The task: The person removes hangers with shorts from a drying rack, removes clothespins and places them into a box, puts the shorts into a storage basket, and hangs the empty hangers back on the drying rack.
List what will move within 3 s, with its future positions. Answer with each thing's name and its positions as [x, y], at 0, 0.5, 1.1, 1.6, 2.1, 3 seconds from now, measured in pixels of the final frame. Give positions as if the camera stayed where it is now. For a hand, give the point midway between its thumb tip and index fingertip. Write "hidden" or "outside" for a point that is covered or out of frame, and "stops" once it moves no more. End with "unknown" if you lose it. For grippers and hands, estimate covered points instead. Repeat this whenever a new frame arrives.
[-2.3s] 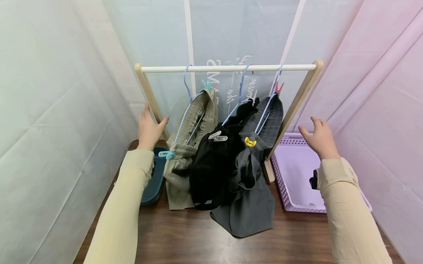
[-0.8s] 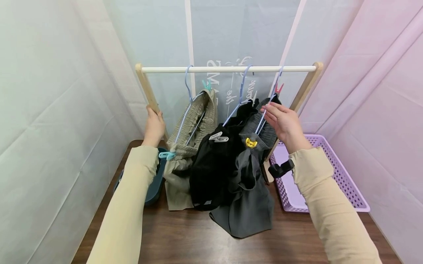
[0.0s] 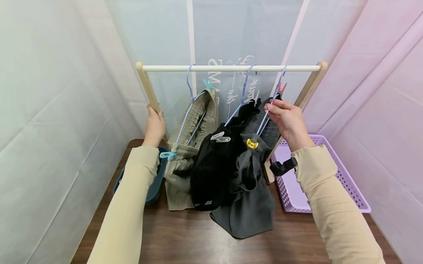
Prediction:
dark gray shorts: [254, 172] [256, 168] [259, 165] [261, 165] [263, 170] [267, 177]
light blue wire hanger: [270, 108] [274, 105] [279, 102] [282, 115] [287, 133] [305, 138]
red clothespin: [282, 88] [282, 81] [283, 74] [284, 77] [274, 92] [279, 104]
yellow clothespin: [252, 144] [260, 148] [269, 152] [274, 168] [289, 181] [314, 193]
right hand: [274, 103] [276, 101] [281, 97] [286, 114] [288, 126] [318, 131]

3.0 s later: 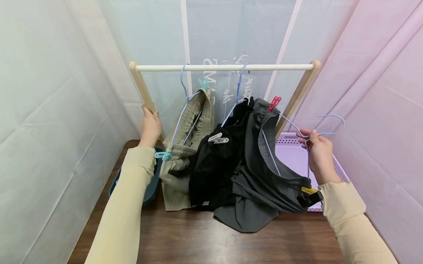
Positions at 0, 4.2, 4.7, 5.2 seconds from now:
dark gray shorts: [263, 176] hidden hidden [353, 135]
light blue wire hanger: [299, 137] hidden hidden [395, 146]
red clothespin: [274, 103] hidden hidden [419, 71]
yellow clothespin: [309, 191] hidden hidden [364, 180]

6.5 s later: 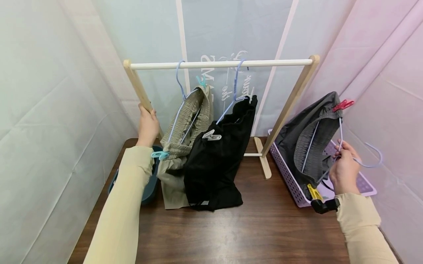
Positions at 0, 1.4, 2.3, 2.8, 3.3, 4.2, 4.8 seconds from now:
dark gray shorts: [306, 143] [308, 146] [312, 154] [310, 169] [305, 172] [299, 171] [298, 172]
light blue wire hanger: [337, 150] [354, 145] [378, 150] [346, 155] [319, 157] [307, 157] [310, 156]
red clothespin: [343, 106] [359, 101] [354, 112] [302, 136] [273, 151] [261, 154] [264, 155]
yellow clothespin: [315, 193] [326, 192] [368, 192] [370, 183] [372, 172] [360, 169] [360, 168]
left hand: [150, 104] [145, 96] [240, 131] [277, 153] [280, 149] [268, 154] [265, 150]
right hand: [345, 145] [364, 138] [397, 145] [360, 145] [328, 149] [313, 158] [317, 157]

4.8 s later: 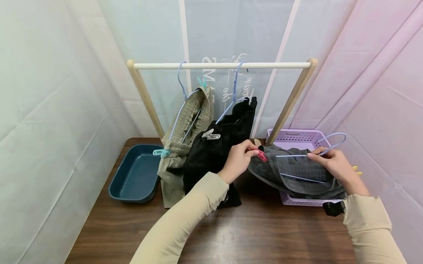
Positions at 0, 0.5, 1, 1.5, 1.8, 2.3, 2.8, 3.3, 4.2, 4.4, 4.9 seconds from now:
light blue wire hanger: [308, 158] [310, 158] [310, 158] [308, 160] [305, 163] [306, 162] [306, 161] [308, 160] [311, 160] [312, 160] [321, 159]
red clothespin: [262, 155] [262, 154] [262, 153] [261, 155] [258, 147] [260, 132] [246, 98] [170, 78] [124, 138] [126, 149] [135, 169]
yellow clothespin: [357, 171] [358, 172] [359, 172] [356, 174] [356, 176] [356, 180] [357, 181] [358, 183] [359, 186] [359, 186] [364, 188]
left hand: [263, 151] [261, 149] [260, 147] [260, 149] [255, 143] [261, 131] [243, 97] [166, 78] [124, 137] [128, 146] [135, 170]
right hand: [315, 158] [316, 160] [317, 160] [314, 161] [312, 164] [312, 163] [312, 163] [314, 161] [319, 160] [321, 159] [329, 158]

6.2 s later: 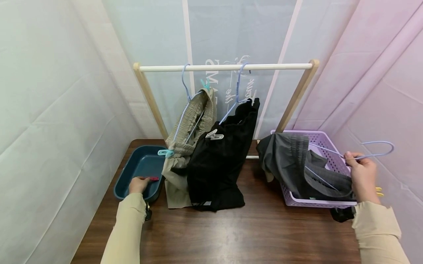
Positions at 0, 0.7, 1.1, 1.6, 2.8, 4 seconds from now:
light blue wire hanger: [342, 157] [341, 158] [340, 158] [338, 159] [329, 157] [306, 155]
yellow clothespin: [379, 192] [379, 191] [378, 192] [377, 191] [372, 182] [357, 164]
left hand: [147, 181] [135, 157] [130, 131] [140, 105] [259, 143] [262, 161]
right hand: [353, 153] [352, 154] [351, 155] [349, 155] [341, 152] [313, 150]

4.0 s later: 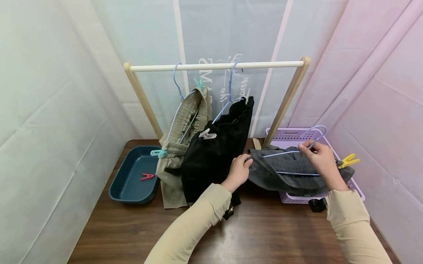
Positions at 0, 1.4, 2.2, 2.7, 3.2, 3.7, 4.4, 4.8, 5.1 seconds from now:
dark gray shorts: [294, 172] [299, 173] [303, 173] [302, 170] [299, 173] [298, 176] [296, 173] stops
light blue wire hanger: [299, 153] [301, 149] [294, 142] [279, 139] [257, 143] [253, 148] [253, 148] [258, 146] [275, 144]
yellow clothespin: [349, 161] [355, 158] [362, 146] [337, 139] [314, 143] [307, 147] [301, 148] [293, 141] [286, 139]
left hand: [256, 159] [252, 156] [257, 147] [287, 144] [313, 143] [318, 147] [306, 147] [296, 139] [288, 136]
right hand: [306, 147] [360, 166] [370, 153] [349, 144] [329, 142] [320, 146] [319, 146] [328, 146] [340, 147]

